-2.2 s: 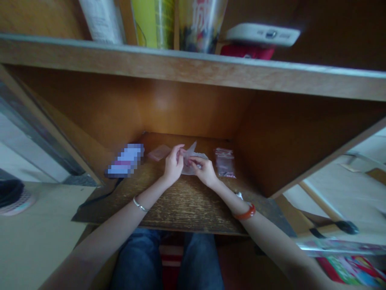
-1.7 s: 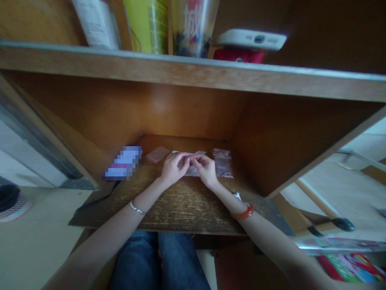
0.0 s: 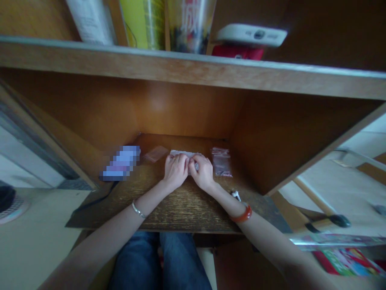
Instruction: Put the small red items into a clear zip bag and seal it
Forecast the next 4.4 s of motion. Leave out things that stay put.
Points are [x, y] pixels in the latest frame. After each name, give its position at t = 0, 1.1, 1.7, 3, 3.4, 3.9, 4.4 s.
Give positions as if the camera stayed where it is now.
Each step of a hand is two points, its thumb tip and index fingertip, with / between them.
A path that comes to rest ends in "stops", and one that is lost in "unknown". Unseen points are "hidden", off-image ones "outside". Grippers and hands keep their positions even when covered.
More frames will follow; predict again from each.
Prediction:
clear zip bag: [189, 161] [193, 149] [185, 155] [180, 160] [179, 161] stops
left hand: [186, 159]/[187, 163] [187, 162]/[193, 155] [188, 163]/[191, 146] [186, 166]/[184, 148] [185, 167]/[185, 153] [182, 166]/[180, 151] [183, 169]/[183, 154]
right hand: [191, 161]/[190, 166] [195, 160]/[192, 151] [192, 162]/[188, 153] [193, 159]/[191, 159] [188, 159]/[186, 157] [186, 167]/[185, 166] [192, 158]/[191, 158]

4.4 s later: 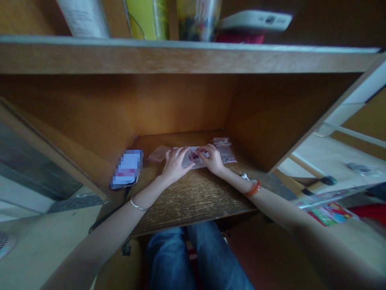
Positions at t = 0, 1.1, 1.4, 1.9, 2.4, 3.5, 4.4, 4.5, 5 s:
clear zip bag: [185, 158] [183, 157] [183, 157] [179, 155] [180, 154] [180, 155] [185, 158] [185, 158] [179, 153]
left hand: [192, 163]/[190, 148] [189, 158]/[185, 145] [191, 160]/[187, 148] [186, 156]/[181, 145] [187, 156]/[182, 145] [186, 155]/[182, 145] [192, 161]/[191, 149] [192, 160]/[189, 149] [185, 152]/[182, 144]
right hand: [199, 151]/[197, 152] [193, 160]/[192, 160] [196, 153]/[194, 153] [193, 160]/[190, 158] [193, 161]/[192, 161] [192, 161]/[189, 161] [194, 155]/[190, 154] [196, 154]/[192, 152] [196, 158]/[197, 154]

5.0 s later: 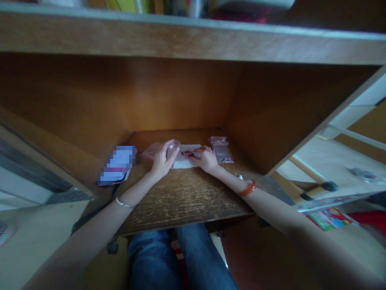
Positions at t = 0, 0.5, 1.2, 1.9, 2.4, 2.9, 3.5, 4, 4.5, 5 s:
clear zip bag: [172, 151] [171, 151] [173, 152] [175, 154] [178, 155] [186, 158] [185, 157] [186, 159] [186, 161] [187, 164]
left hand: [178, 150]/[176, 141] [177, 149]/[175, 141] [182, 154]/[176, 144] [186, 157]/[180, 146] [185, 159]/[181, 146] [177, 150]/[177, 149] [176, 148]/[176, 151] [179, 151]/[179, 154] [182, 154]/[182, 154] [183, 155]/[184, 156]

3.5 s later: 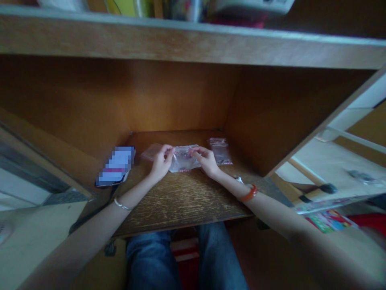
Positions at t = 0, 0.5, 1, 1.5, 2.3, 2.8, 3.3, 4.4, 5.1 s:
clear zip bag: [184, 159] [185, 161] [185, 162] [186, 165] [186, 165] [185, 162] [187, 165] [187, 165] [205, 143]
small red beads: [184, 171] [185, 173] [187, 174] [188, 177] [189, 176] [187, 174] [190, 178] [190, 176] [209, 152]
left hand: [175, 150]/[175, 153] [178, 153]/[178, 155] [181, 155]/[181, 155] [182, 156]/[183, 158] [182, 154]/[183, 156] [179, 153]/[179, 154] [181, 154]/[182, 155] [181, 155]/[183, 156] [175, 150]/[176, 150]
right hand: [191, 150]/[190, 152] [189, 152]/[188, 154] [188, 154]/[187, 155] [187, 155]/[185, 156] [187, 155]/[185, 156] [189, 153]/[188, 154] [187, 155]/[185, 155] [186, 155]/[185, 155] [204, 135]/[203, 140]

